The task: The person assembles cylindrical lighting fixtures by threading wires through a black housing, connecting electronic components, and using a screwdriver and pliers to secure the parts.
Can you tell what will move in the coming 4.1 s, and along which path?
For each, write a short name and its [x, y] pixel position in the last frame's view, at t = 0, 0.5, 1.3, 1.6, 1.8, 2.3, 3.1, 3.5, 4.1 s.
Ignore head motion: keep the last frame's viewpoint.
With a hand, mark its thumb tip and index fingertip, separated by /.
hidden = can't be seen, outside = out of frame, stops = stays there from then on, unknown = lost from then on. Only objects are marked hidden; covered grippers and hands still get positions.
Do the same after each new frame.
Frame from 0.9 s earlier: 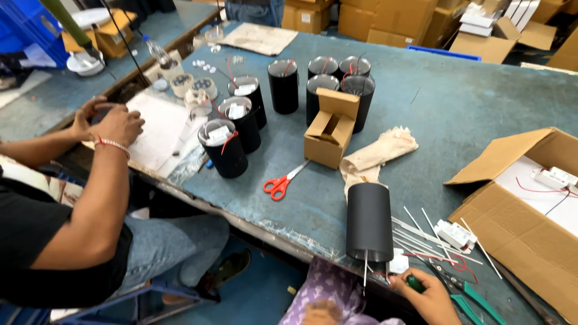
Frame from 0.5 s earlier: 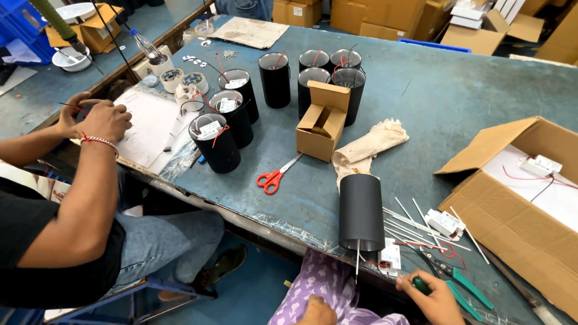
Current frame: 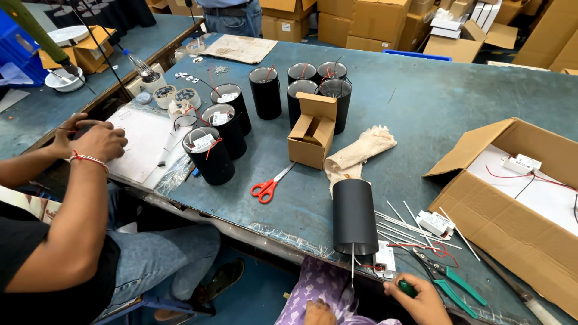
green-handled screwdriver: [406, 287] [399, 291] [400, 288] [401, 287] [400, 288] [401, 288] [429, 288] [446, 279] [421, 266]
left hand: [338, 311]/[336, 301] [342, 311]/[335, 300] [344, 323]/[328, 312] outside/[326, 308] outside/[329, 306] [341, 324]/[327, 303] [337, 256]/[332, 253] [356, 292]/[357, 286] [384, 283]/[394, 275]
right hand: [387, 288]/[391, 294] [381, 292]/[389, 298] [383, 288]/[387, 294] [383, 288]/[387, 294] [382, 288]/[386, 294] [383, 288]/[387, 294] [412, 282]/[414, 291] [466, 267]/[445, 282] [431, 254]/[422, 272]

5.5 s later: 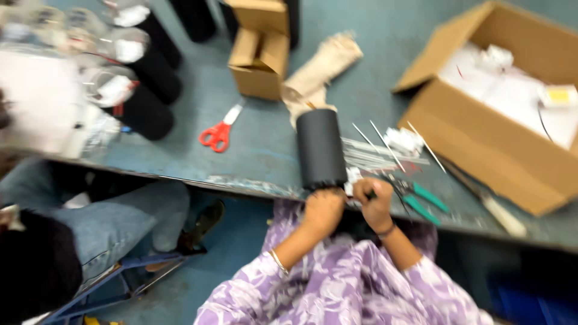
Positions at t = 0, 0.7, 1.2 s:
green-handled screwdriver: [369, 194] [332, 227] [301, 253]
right hand: [378, 184]/[372, 199] [229, 319]/[227, 310] [286, 266]/[304, 260]

